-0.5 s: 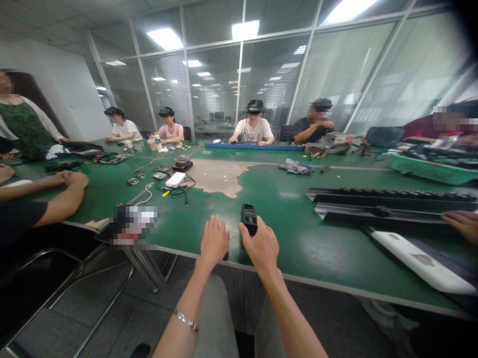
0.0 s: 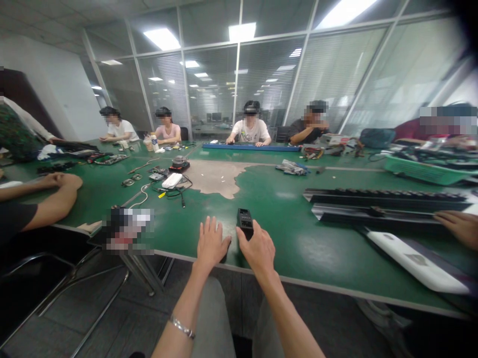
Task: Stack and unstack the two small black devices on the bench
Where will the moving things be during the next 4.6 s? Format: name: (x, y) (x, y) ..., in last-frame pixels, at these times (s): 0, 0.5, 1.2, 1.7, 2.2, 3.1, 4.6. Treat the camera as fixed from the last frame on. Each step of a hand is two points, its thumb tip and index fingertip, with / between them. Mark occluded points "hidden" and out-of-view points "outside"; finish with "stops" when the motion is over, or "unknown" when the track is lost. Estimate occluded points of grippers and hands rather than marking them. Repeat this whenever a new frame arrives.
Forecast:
black plastic device casing: (245, 224) (245, 226) (245, 226) (245, 226) (245, 226) (245, 226) (259, 216)
left hand: (229, 236)/(222, 224) (229, 233)/(221, 221) (228, 235)/(224, 224) (228, 224)/(229, 214) (230, 225)/(229, 216) stops
right hand: (240, 228)/(251, 222) (237, 232)/(258, 215) (237, 237)/(248, 222) (237, 234)/(251, 221) (238, 231)/(251, 220) (239, 231)/(250, 221) (253, 220)/(257, 220)

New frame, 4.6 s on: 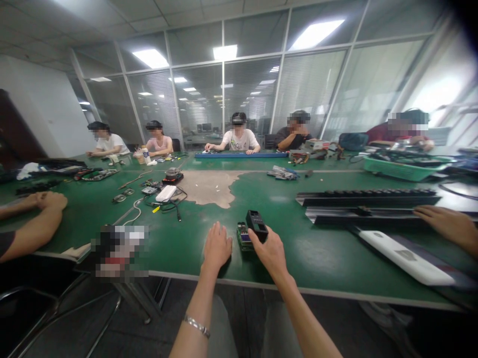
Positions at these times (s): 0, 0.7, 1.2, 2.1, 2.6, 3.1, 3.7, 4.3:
black plastic device casing: (257, 226) (265, 236) (265, 236) (264, 236) (247, 228) (244, 230) (244, 235) (244, 235)
right hand: (252, 230)/(255, 229) (256, 246)/(274, 233) (260, 245)/(275, 230) (262, 243)/(271, 235) (243, 234)/(252, 232) (240, 236)/(252, 230) (240, 244)/(253, 229) (242, 240)/(254, 229)

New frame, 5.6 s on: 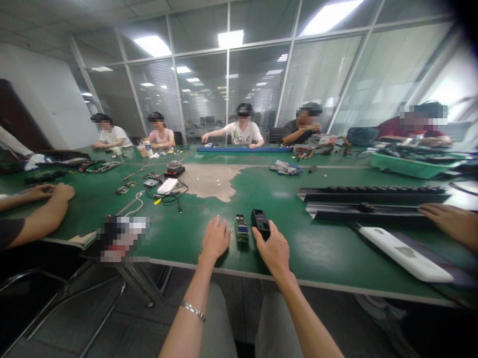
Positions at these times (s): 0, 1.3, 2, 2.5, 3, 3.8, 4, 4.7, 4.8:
black plastic device casing: (261, 225) (264, 228) (265, 225) (246, 218) (242, 222) stops
right hand: (257, 228)/(270, 221) (261, 232)/(271, 226) (260, 230)/(271, 224) (242, 223)/(254, 215) (239, 227)/(252, 219) (236, 229)/(254, 217) (237, 231)/(251, 220) stops

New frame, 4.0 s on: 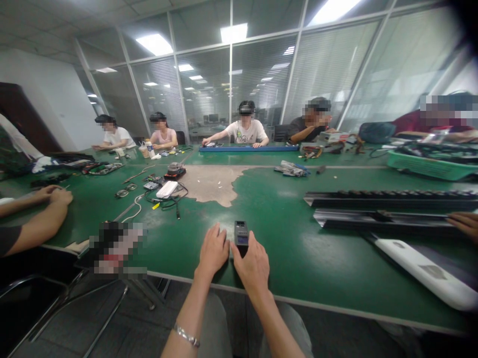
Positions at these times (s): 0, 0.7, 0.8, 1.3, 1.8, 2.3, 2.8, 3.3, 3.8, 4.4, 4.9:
black plastic device casing: (241, 237) (240, 238) (240, 235) (259, 232) (261, 239) (264, 242) (264, 242) (264, 242) (261, 237) (242, 234) (241, 234)
left hand: (227, 241)/(226, 231) (227, 242)/(227, 232) (227, 241)/(227, 233) (228, 242)/(227, 233) (228, 242)/(227, 232) (229, 241)/(227, 232) (230, 242)/(228, 233) (226, 241)/(226, 243) (226, 243)/(226, 235) stops
right hand: (235, 244)/(251, 232) (235, 244)/(249, 233) (234, 243)/(249, 231) (253, 238)/(269, 228) (257, 246)/(271, 236) (257, 248)/(276, 236) (259, 249)/(275, 237) (260, 251)/(273, 240) (257, 244)/(271, 234) (238, 242)/(251, 229) (237, 242)/(250, 228)

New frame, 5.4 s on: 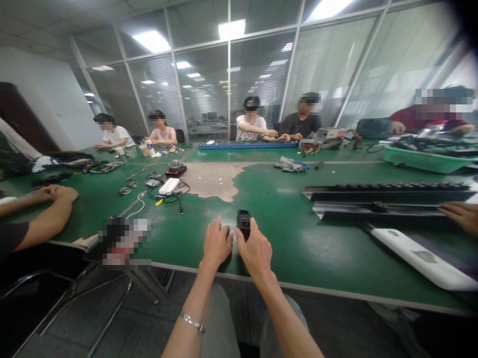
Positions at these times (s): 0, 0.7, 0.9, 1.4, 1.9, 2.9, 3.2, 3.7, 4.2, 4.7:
black plastic device casing: (243, 225) (243, 230) (243, 230) (243, 231) (243, 231) (247, 218) (260, 220) (264, 231) stops
right hand: (241, 231)/(252, 219) (238, 236)/(256, 222) (239, 238)/(255, 225) (239, 239)/(253, 226) (238, 239)/(251, 227) (241, 223)/(254, 214) (254, 225)/(268, 217) (260, 235)/(269, 227) (257, 238)/(277, 227) (259, 238)/(273, 230)

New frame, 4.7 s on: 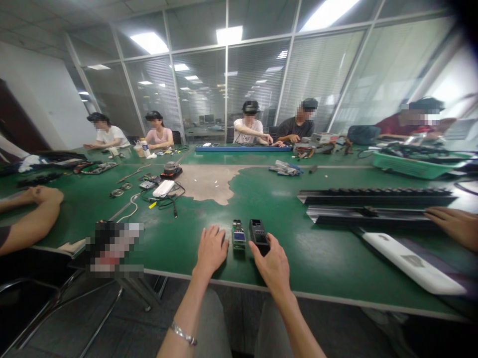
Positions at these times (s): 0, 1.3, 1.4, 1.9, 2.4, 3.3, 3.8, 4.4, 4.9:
black plastic device casing: (258, 236) (238, 227) (239, 228) (237, 231) (236, 235) (239, 236) (240, 235) (238, 232) (261, 229)
right hand: (254, 243)/(268, 234) (233, 233)/(244, 227) (233, 233)/(244, 227) (233, 237)/(244, 230) (233, 239)/(244, 232) (233, 242)/(244, 231) (233, 242)/(249, 229) (232, 238)/(243, 230) (258, 233)/(269, 225)

